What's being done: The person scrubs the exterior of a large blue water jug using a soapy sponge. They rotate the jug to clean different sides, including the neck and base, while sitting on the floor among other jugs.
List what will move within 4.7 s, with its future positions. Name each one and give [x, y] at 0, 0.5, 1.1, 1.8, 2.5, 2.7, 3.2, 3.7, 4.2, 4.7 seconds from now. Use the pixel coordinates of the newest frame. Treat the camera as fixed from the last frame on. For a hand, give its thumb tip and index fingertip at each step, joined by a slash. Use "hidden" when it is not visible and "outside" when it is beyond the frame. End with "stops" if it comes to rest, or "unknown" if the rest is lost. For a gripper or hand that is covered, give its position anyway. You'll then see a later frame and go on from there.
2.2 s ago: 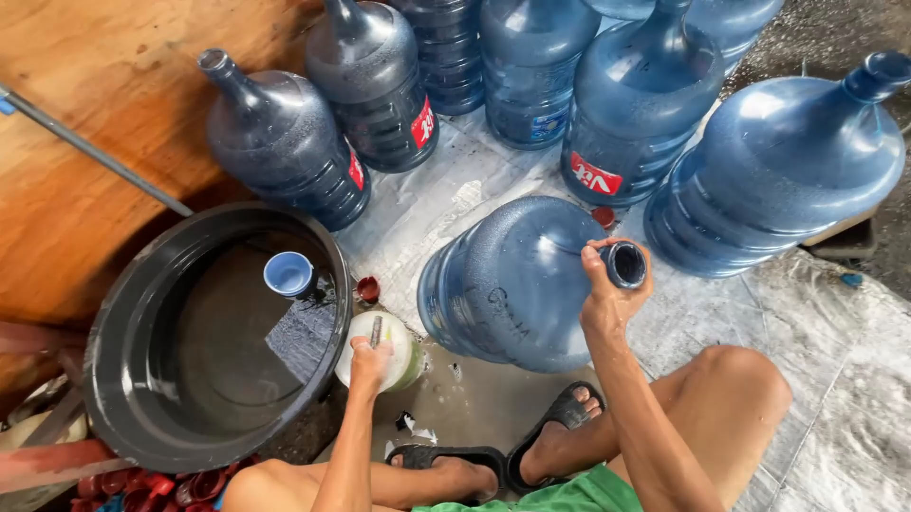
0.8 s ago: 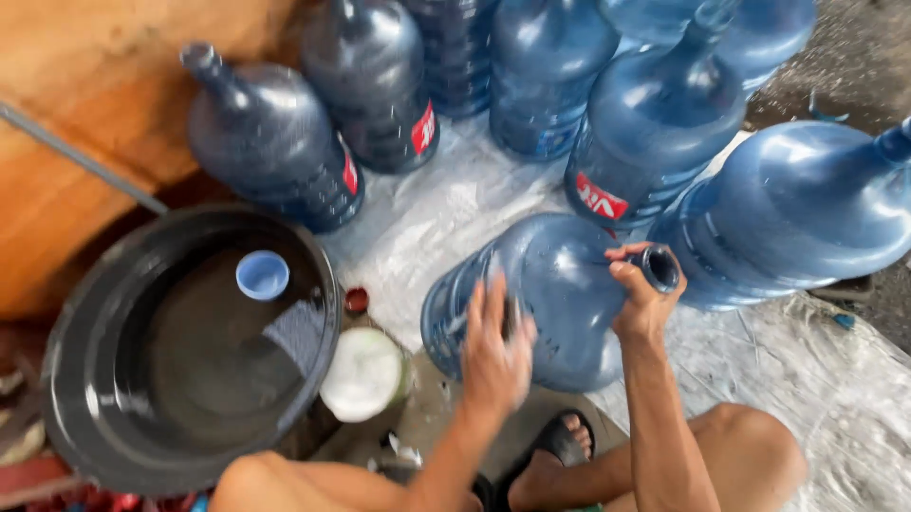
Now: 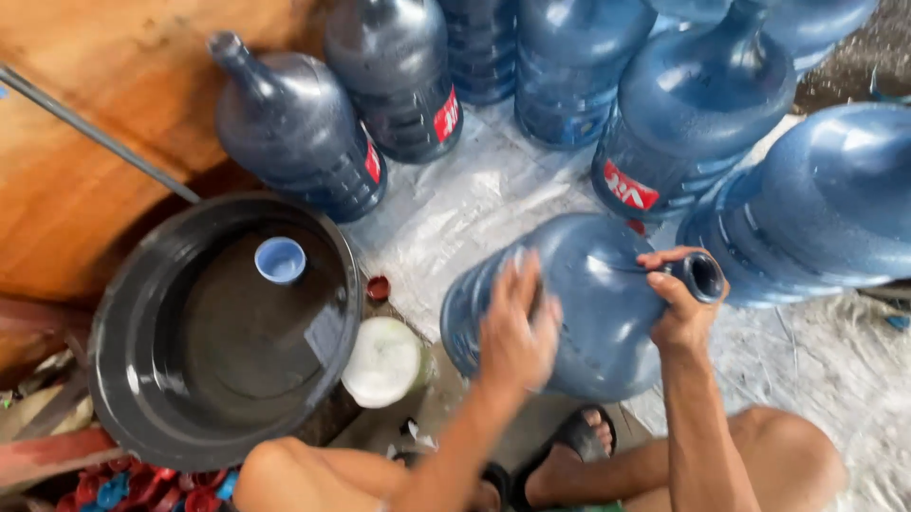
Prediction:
large blue water jug: [558, 306] [559, 314] [565, 295] [566, 309] [548, 324] [543, 297] [541, 311] [539, 327] [506, 301] [471, 298]
dark scrubbing sponge: [534, 296] [514, 231] [564, 336] [507, 279] [493, 255] [539, 359] [523, 302] [485, 254] [439, 299] [441, 340]
left hand: [554, 300]/[536, 252] [531, 247]/[515, 209] [592, 354]/[583, 306] [527, 292]/[494, 253] [517, 265]/[493, 226] [558, 370]/[552, 324] [546, 304]/[528, 267] [507, 268]/[487, 223] [456, 304]/[425, 271] [459, 351]/[429, 306]
right hand: [648, 274]/[663, 262] [601, 281]/[623, 267] [638, 255]/[656, 250] [647, 266]/[666, 261] [623, 297]/[644, 288] [631, 267]/[649, 261] [613, 290]/[636, 281] [580, 308]/[602, 293] [481, 257]/[495, 238] [419, 271]/[444, 244]

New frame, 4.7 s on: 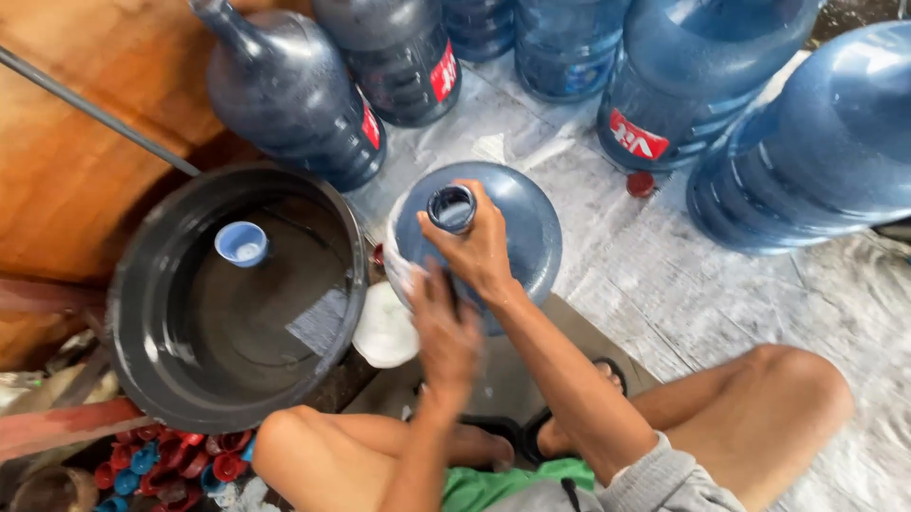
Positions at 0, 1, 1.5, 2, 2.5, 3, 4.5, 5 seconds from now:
large blue water jug: [475, 245] [569, 249] [572, 243] [556, 228] [548, 235] [553, 246] [539, 263] [546, 264]
dark scrubbing sponge: [447, 292] [513, 211] [528, 268] [543, 304] [512, 293] [478, 255] [495, 297] [521, 322]
left hand: [465, 302]/[433, 258] [530, 225]/[498, 176] [544, 267]/[512, 221] [568, 305]/[540, 266] [540, 295]/[517, 254] [501, 255]/[468, 220] [515, 301]/[477, 263] [548, 329]/[510, 285]
right hand: [422, 219]/[447, 190] [685, 216]/[694, 201] [688, 203]/[699, 200] [642, 184]/[657, 184] [601, 205]/[627, 201] [583, 235]/[608, 229] [641, 225]/[660, 215] [651, 232]/[666, 223]

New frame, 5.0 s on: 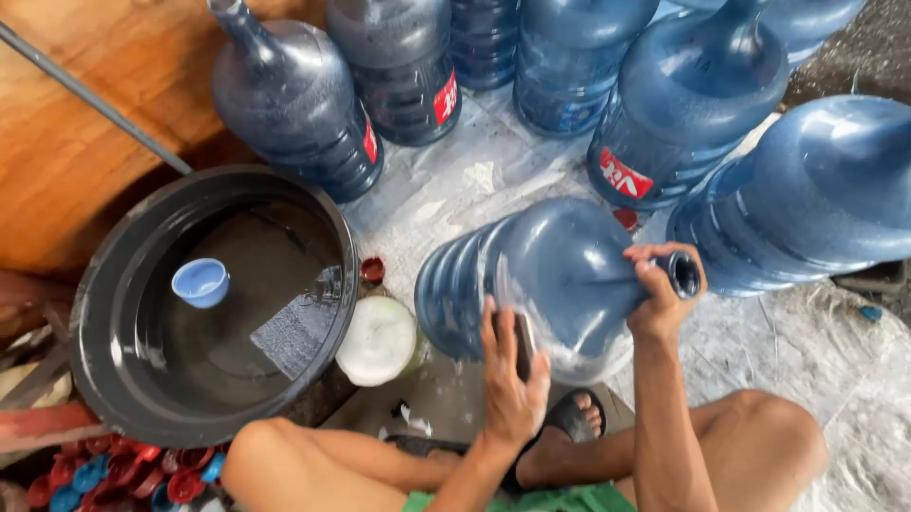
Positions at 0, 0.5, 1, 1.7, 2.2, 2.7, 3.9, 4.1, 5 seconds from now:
large blue water jug: [538, 289] [534, 295] [528, 299] [519, 280] [522, 263] [522, 263] [511, 260] [508, 261] [511, 283]
dark scrubbing sponge: [515, 343] [517, 298] [509, 310] [499, 326] [458, 293] [489, 319] [556, 311] [579, 310] [579, 335]
left hand: [540, 351]/[507, 306] [544, 299]/[535, 260] [545, 229]/[531, 191] [531, 345]/[533, 297] [475, 317]/[443, 258] [447, 305]/[464, 242] [524, 243]/[508, 223] [527, 236]/[499, 221] [519, 269]/[512, 253]
right hand: [641, 264]/[655, 257] [626, 275]/[638, 265] [604, 275]/[624, 270] [563, 245]/[587, 246] [481, 271]/[531, 213] [464, 356]/[486, 287] [522, 351]/[547, 287] [563, 315]/[601, 285] [565, 334]/[596, 311]

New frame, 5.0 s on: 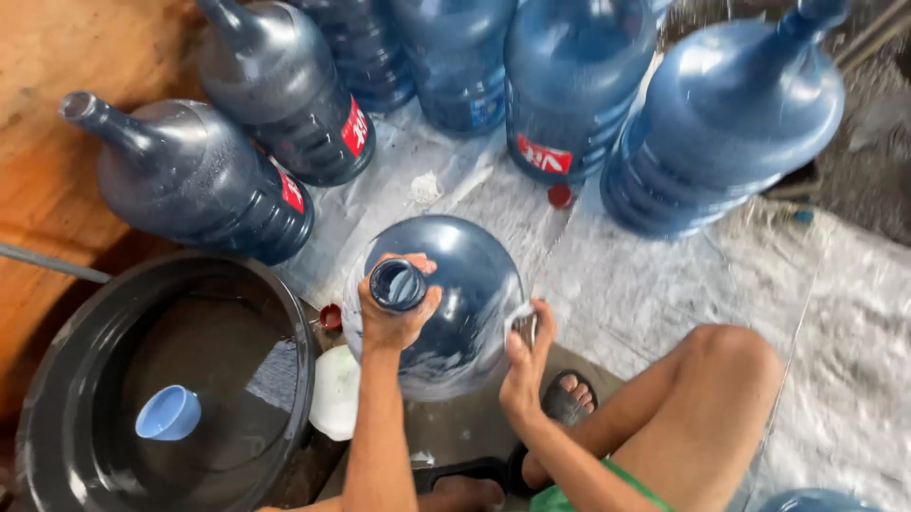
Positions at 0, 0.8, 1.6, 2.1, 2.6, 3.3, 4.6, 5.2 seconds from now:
large blue water jug: [434, 304] [446, 301] [455, 312] [447, 307] [436, 304] [440, 297] [447, 288] [445, 299]
dark scrubbing sponge: [524, 330] [522, 286] [528, 247] [488, 216] [504, 254] [522, 279] [512, 262] [510, 290]
left hand: [441, 286]/[429, 273] [465, 285]/[453, 274] [465, 288]/[450, 275] [461, 279]/[443, 264] [459, 275]/[443, 263] [462, 283]/[449, 265] [458, 275]/[428, 246] [458, 280]/[445, 259]
right hand: [509, 334]/[536, 301] [486, 312]/[513, 261] [524, 234]/[515, 221] [474, 228]/[475, 207] [475, 287]/[488, 245] [487, 301]/[510, 260] [482, 295]/[492, 250] [477, 332]/[487, 278]

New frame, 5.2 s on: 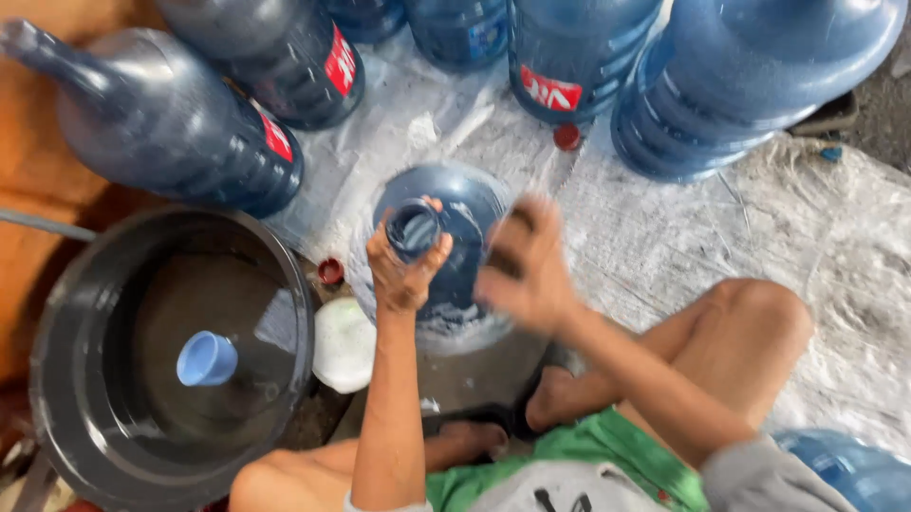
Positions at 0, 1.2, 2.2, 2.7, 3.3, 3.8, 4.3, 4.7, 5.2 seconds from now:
large blue water jug: [438, 257] [431, 258] [434, 267] [431, 265] [441, 267] [436, 280] [435, 281] [438, 282] [430, 270]
dark scrubbing sponge: [510, 246] [496, 227] [457, 169] [495, 205] [455, 168] [418, 166] [536, 261] [521, 209] [527, 211]
left hand: [453, 236]/[438, 214] [446, 224]/[404, 202] [447, 233]/[408, 220] [448, 233]/[411, 220] [444, 237]/[410, 223] [437, 243]/[408, 230] [444, 248]/[409, 230] [447, 253]/[437, 244] [436, 210]/[398, 208]
right hand: [474, 292]/[483, 234] [472, 269]/[476, 227] [424, 203]/[438, 174] [460, 237]/[472, 194] [423, 206]/[433, 167] [391, 181]/[395, 168] [541, 255]/[535, 232] [514, 203]/[509, 183] [513, 212]/[522, 187]

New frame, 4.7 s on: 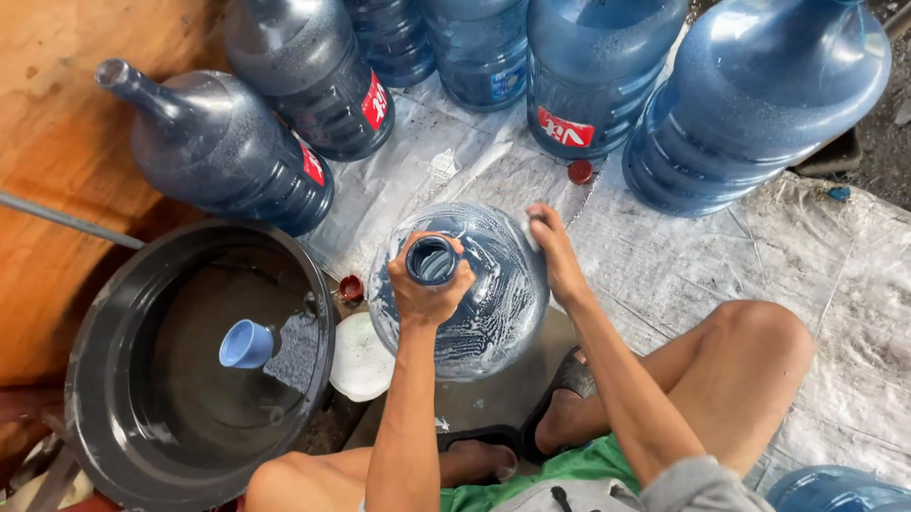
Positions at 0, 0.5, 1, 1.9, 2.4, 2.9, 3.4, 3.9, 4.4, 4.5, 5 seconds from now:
large blue water jug: [458, 290] [451, 280] [423, 283] [468, 272] [551, 262] [563, 280] [547, 283] [544, 275] [555, 255] [560, 259] [556, 264]
dark scrubbing sponge: [535, 230] [541, 232] [448, 329] [382, 348] [448, 275] [489, 278] [482, 283] [460, 265] [508, 269] [470, 248] [473, 237]
left hand: [467, 264]/[459, 255] [459, 226]/[426, 224] [460, 342]/[438, 307] [400, 353]/[385, 344] [466, 276]/[444, 249] [505, 282]/[482, 245] [492, 287]/[471, 250] [461, 263]/[447, 239] [516, 277]/[496, 246] [475, 251]/[459, 231] [479, 242]/[463, 220]
right hand: [529, 223]/[525, 208] [528, 232]/[536, 211] [438, 355]/[455, 296] [498, 194]/[522, 179] [656, 195]/[673, 182] [685, 221]/[697, 199] [650, 234]/[664, 204] [646, 228]/[659, 207] [670, 205]/[693, 196] [695, 212]/[683, 217] [694, 222]/[679, 221]

